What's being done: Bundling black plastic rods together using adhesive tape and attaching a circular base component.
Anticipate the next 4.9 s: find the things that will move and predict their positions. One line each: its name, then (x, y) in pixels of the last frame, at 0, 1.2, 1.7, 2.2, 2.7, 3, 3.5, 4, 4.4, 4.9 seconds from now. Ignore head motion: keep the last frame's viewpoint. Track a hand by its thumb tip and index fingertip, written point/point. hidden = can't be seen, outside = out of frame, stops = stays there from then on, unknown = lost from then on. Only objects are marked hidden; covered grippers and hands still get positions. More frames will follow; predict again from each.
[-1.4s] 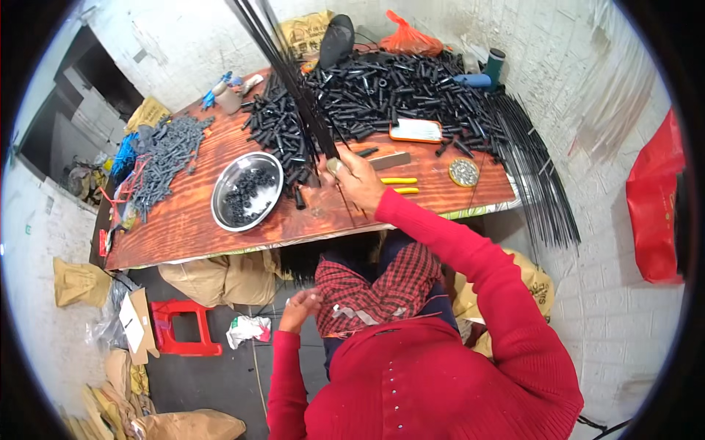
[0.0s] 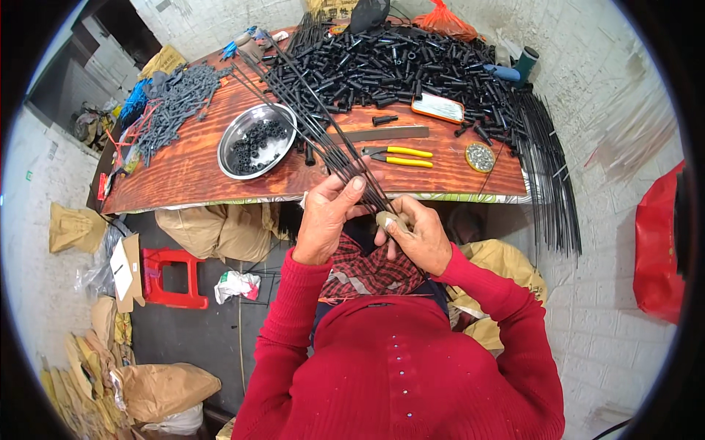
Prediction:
bundle of thin black rods: (344, 163) (355, 188) (356, 193) (356, 193) (355, 184) (351, 193) (349, 189) (359, 181) (367, 189) (377, 198)
yellow-handled pliers: (397, 155) (397, 155) (397, 155) (397, 155) (397, 155) (397, 155) (408, 157) (451, 159) stops
left hand: (358, 178)/(365, 161) (351, 179)/(360, 171) (350, 180)/(360, 171) (349, 182)/(358, 173) (356, 181)/(362, 175) (353, 185)/(358, 178) (354, 186)/(358, 176) (369, 182)/(373, 173) (343, 202)/(337, 181) (365, 193)/(374, 171)
right hand: (387, 219)/(382, 217) (392, 211)/(386, 213) (395, 212)/(386, 213) (394, 213)/(386, 213) (391, 218)/(383, 220) (380, 217)/(378, 222) (429, 171)/(432, 160) (389, 209)/(373, 220) unknown

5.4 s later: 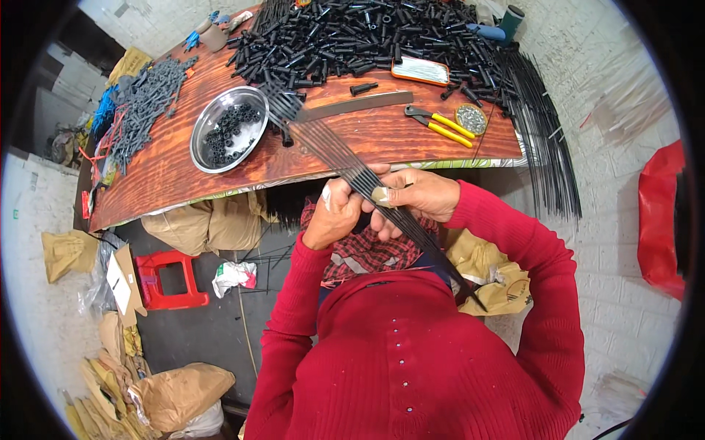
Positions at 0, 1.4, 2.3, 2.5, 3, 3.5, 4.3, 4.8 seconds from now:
bundle of thin black rods: (369, 187) (346, 141) (341, 161) (338, 162) (335, 167) (337, 150) (343, 134) (343, 134)
left hand: (366, 189)/(384, 171) (331, 115)/(342, 103) (328, 135)/(354, 114) (330, 165)/(358, 134) (355, 176)/(363, 139) (352, 176)/(355, 145) (345, 169)/(342, 118) (335, 133)/(340, 113)
right hand: (378, 194)/(367, 208) (357, 153)/(351, 162) (353, 201)/(348, 204) (354, 198)/(349, 197) (361, 196)/(362, 187) (343, 163)/(340, 138) (333, 156)/(333, 144) (330, 159)/(338, 140)

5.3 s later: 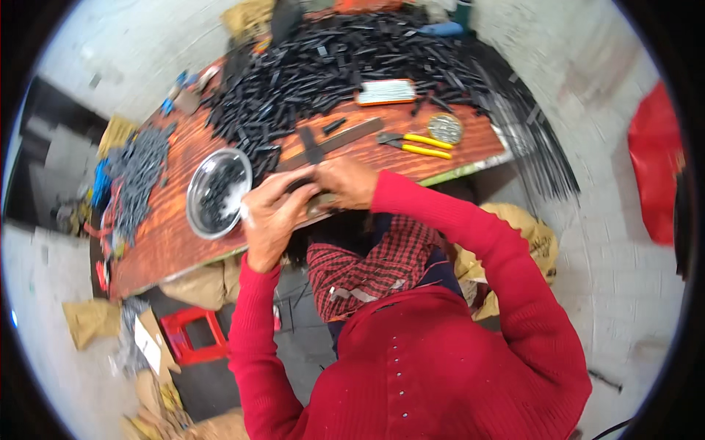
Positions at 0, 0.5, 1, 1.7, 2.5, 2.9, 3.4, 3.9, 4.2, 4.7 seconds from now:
bundle of thin black rods: (315, 170) (318, 183) (328, 180) (325, 187) (318, 197) (321, 198) (322, 202) (324, 203) (325, 199) (300, 148)
thin silver wire: hidden hidden hidden (367, 87) (321, 165) (322, 169) (310, 175) hidden hidden hidden
left hand: (305, 190)/(306, 170) (304, 184)/(305, 171) (301, 184)/(302, 170) (309, 181)/(307, 164) (316, 181)/(314, 168) (323, 184)/(318, 169) (323, 182)/(323, 165) (334, 184)/(335, 176) (352, 206)/(347, 192) (340, 196)/(330, 165)
right hand: (313, 213)/(307, 188) (329, 204)/(318, 186) (378, 92)/(378, 92) (369, 87)/(367, 85) (343, 164)/(322, 160) (337, 168)/(325, 161) (326, 177)/(317, 164) (312, 182)/(298, 170) (312, 191)/(297, 178) (303, 208)/(291, 199)

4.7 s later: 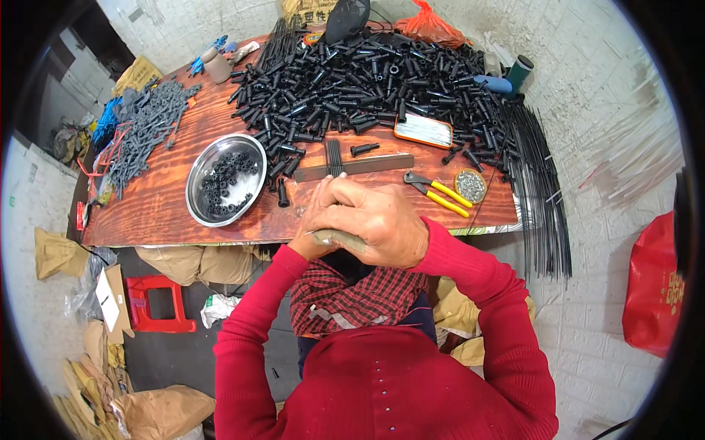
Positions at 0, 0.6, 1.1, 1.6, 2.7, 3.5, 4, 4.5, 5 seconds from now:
bundle of thin black rods: (335, 165) (338, 159) (334, 163) (339, 219) (339, 217) (338, 217) (340, 222) (340, 222) hidden
thin silver wire: hidden hidden hidden (317, 276) (314, 286) (317, 288) (334, 301) (334, 304) hidden
thin silver wire: hidden hidden hidden hidden hidden (415, 120) (344, 146) stops
left hand: (354, 223)/(354, 188) (342, 214)/(338, 184) (341, 223)/(339, 187) (332, 214)/(348, 189) (347, 226)/(347, 189) (353, 234)/(346, 189) (332, 217)/(347, 190) (332, 218)/(347, 190) unknown
right hand: (328, 237)/(320, 224) (321, 223)/(304, 206) (305, 233)/(302, 193) (411, 123)/(409, 119) (418, 127)/(418, 125) (418, 121)/(420, 120) (353, 145)/(354, 141) (356, 140)/(353, 137) (355, 141)/(346, 138)

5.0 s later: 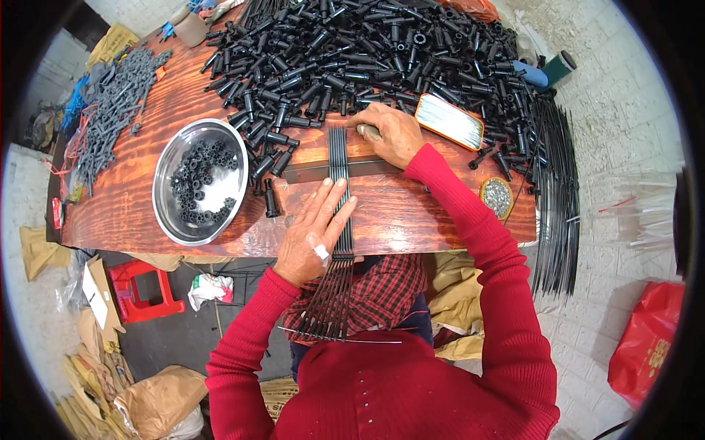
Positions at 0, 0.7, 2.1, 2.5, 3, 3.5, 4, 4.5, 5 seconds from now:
bundle of thin black rods: hidden hidden (343, 238) (343, 234) (342, 225) (344, 243) (344, 239) (348, 240) (349, 268)
thin silver wire: hidden hidden (349, 334) (343, 321) (322, 260) (342, 301) (354, 282) (335, 280) (359, 350)
right hand: (365, 128)/(352, 122) (362, 128)/(355, 124) (365, 130)/(357, 119) (357, 129)/(352, 120) (351, 300)/(329, 260) (345, 305)/(332, 296) (346, 301)/(337, 288) (344, 297)/(336, 283) (392, 257)/(378, 240)

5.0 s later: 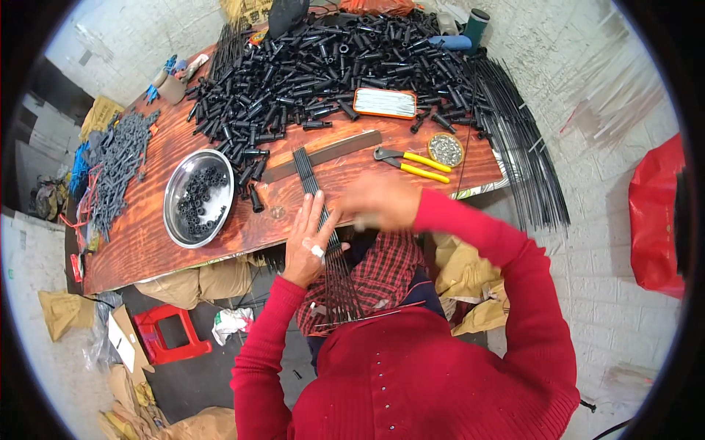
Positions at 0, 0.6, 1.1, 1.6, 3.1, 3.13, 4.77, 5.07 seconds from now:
bundle of thin black rods: (329, 242) (328, 240) (330, 241) (330, 245) hidden hidden hidden (336, 255)
thin silver wire: (357, 319) (359, 329) (363, 330) (366, 334) hidden hidden hidden (383, 351)
thin silver wire: hidden hidden (375, 95) (327, 117) (300, 159) stops
right hand: (360, 221)/(342, 208) (376, 102)/(376, 100) (379, 95)/(378, 92) (332, 111)/(327, 112) (313, 145)/(310, 146) (312, 145)/(310, 146) (306, 148)/(304, 147) (305, 148)/(303, 147)

